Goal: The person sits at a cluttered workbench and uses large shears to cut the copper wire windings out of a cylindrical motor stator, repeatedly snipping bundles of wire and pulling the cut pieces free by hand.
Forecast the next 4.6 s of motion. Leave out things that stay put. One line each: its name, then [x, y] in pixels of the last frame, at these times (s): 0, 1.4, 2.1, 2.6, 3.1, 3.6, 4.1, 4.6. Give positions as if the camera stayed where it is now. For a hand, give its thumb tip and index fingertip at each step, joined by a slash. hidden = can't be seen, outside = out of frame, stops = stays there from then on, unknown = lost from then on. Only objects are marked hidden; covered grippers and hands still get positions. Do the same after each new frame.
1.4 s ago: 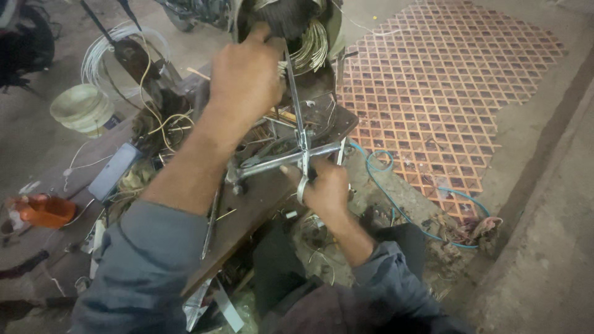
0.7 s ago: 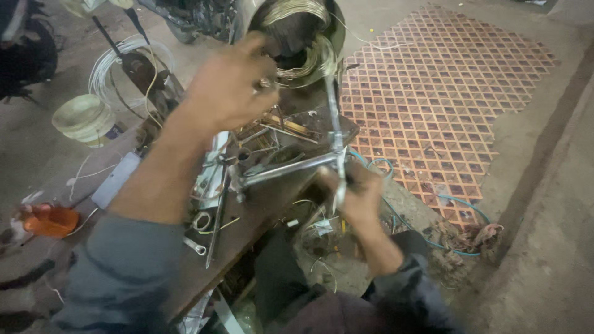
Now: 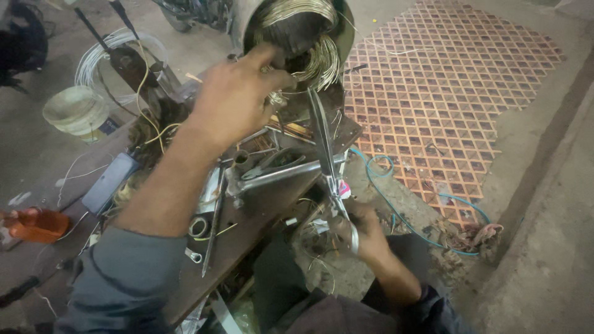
large metal shears: [330, 176] [319, 188] [330, 173] [319, 178] [310, 160] [305, 134] [301, 115] [304, 118]
left hand: [269, 104]/[292, 80] [261, 96]/[276, 77] [277, 99]/[273, 69] [272, 94]/[280, 73] [283, 97]/[284, 58] [282, 97]/[279, 60] [277, 95]/[280, 68] [270, 93]/[277, 73]
right hand: [332, 223]/[328, 215] [326, 234]/[319, 232] [329, 213]/[324, 211] [346, 230]/[338, 207] [315, 201]/[307, 194] [295, 173]/[295, 172] [290, 156]/[290, 152] [298, 159]/[297, 160]

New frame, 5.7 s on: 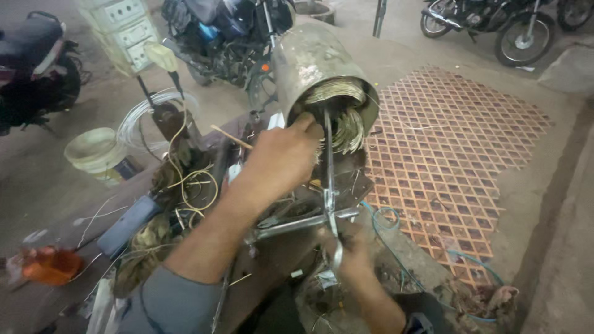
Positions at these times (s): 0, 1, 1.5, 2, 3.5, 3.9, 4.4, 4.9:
large metal shears: [329, 193] [359, 199] [350, 234] [346, 230] [322, 171] [324, 190] [327, 185] [321, 205]
left hand: [304, 152]/[309, 141] [313, 161]/[309, 140] [298, 157]/[304, 145] [299, 155]/[308, 132] [300, 155]/[307, 133] [299, 153]/[307, 134] [296, 154]/[308, 134] [305, 161]/[307, 135]
right hand: [322, 231]/[324, 224] [353, 236]/[360, 234] [364, 279]/[360, 269] [371, 272]/[369, 262] [311, 206]/[312, 208] [314, 230]/[315, 228] [321, 224]/[324, 228] [304, 242]/[315, 235]

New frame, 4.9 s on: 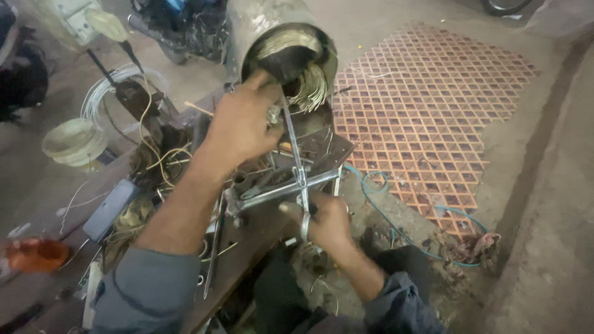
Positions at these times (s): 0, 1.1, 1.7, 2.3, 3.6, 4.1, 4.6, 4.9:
large metal shears: [300, 172] [330, 190] [317, 198] [318, 195] [323, 194] [314, 156] [306, 138] [311, 160]
left hand: [277, 128]/[276, 101] [276, 114]/[278, 108] [271, 115]/[271, 94] [277, 127]/[281, 86] [276, 129]/[277, 96] [283, 129]/[279, 93] [281, 123]/[278, 90] [282, 123]/[277, 96]
right hand: [285, 209]/[297, 202] [337, 235]/[335, 233] [328, 245]/[322, 231] [334, 239]/[318, 237] [341, 236]/[322, 233] [317, 195]/[314, 192] [303, 172]/[302, 163] [307, 198]/[306, 189]

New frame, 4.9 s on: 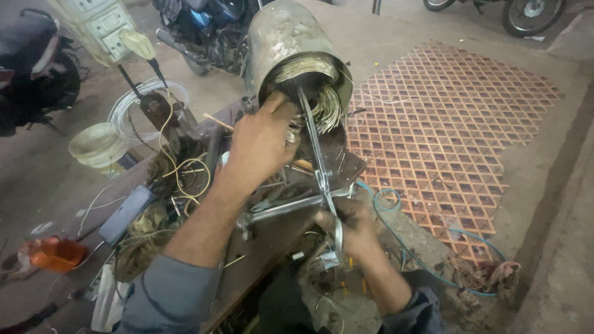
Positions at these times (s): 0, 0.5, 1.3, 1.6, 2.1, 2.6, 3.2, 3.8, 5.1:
large metal shears: [322, 176] [322, 173] [312, 174] [336, 177] [330, 207] [324, 206] [319, 188] [321, 164] [326, 156]
left hand: [295, 140]/[292, 113] [293, 138]/[288, 116] [298, 144]/[289, 122] [295, 139]/[289, 125] [296, 136]/[293, 123] [292, 132]/[292, 115] [290, 134]/[289, 114] [295, 139]/[293, 113] [301, 139]/[298, 113]
right hand: [316, 215]/[316, 205] [314, 214]/[323, 208] [299, 207]/[309, 204] [322, 205]/[330, 205] [333, 243]/[334, 233] [325, 245]/[323, 243] [322, 223]/[317, 227] [312, 198]/[317, 188] [315, 191]/[321, 176]

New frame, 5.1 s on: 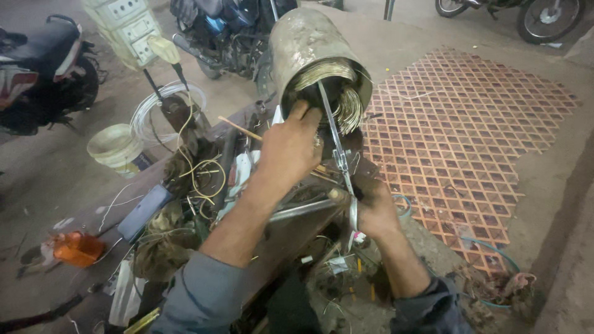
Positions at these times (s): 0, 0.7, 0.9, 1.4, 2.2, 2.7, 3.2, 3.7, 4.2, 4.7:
large metal shears: [341, 160] [340, 158] [344, 164] [343, 179] [356, 178] [353, 206] [347, 196] [340, 172] [337, 161] [333, 155]
left hand: [316, 143]/[314, 117] [312, 130]/[308, 111] [310, 131]/[307, 115] [314, 133]/[314, 111] [317, 139]/[309, 114] [311, 145]/[311, 118] stops
right hand: [329, 194]/[334, 180] [325, 186]/[337, 180] [327, 190]/[339, 166] [323, 208]/[339, 206] [347, 210]/[354, 209] [348, 248]/[351, 244] [342, 233]/[343, 227] [331, 211]/[335, 210] [326, 199]/[335, 195] [324, 186]/[328, 179]

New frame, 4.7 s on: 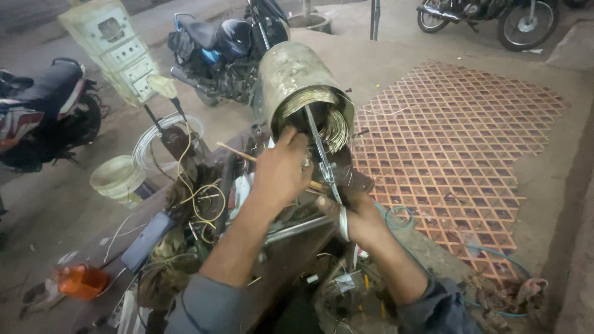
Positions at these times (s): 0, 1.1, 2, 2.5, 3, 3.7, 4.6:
large metal shears: [327, 172] [334, 244] [271, 232] stops
left hand: [309, 165]/[304, 144] [334, 168]/[308, 137] [345, 139]/[328, 137] [317, 158]/[294, 122] [311, 155]/[301, 139] [313, 142]/[301, 133] [301, 137]/[265, 103]
right hand: [321, 202]/[325, 195] [363, 267]/[359, 260] [320, 231]/[319, 221] [313, 129]/[364, 84] [330, 135]/[356, 68] [312, 125]/[352, 74] [326, 132]/[355, 92]

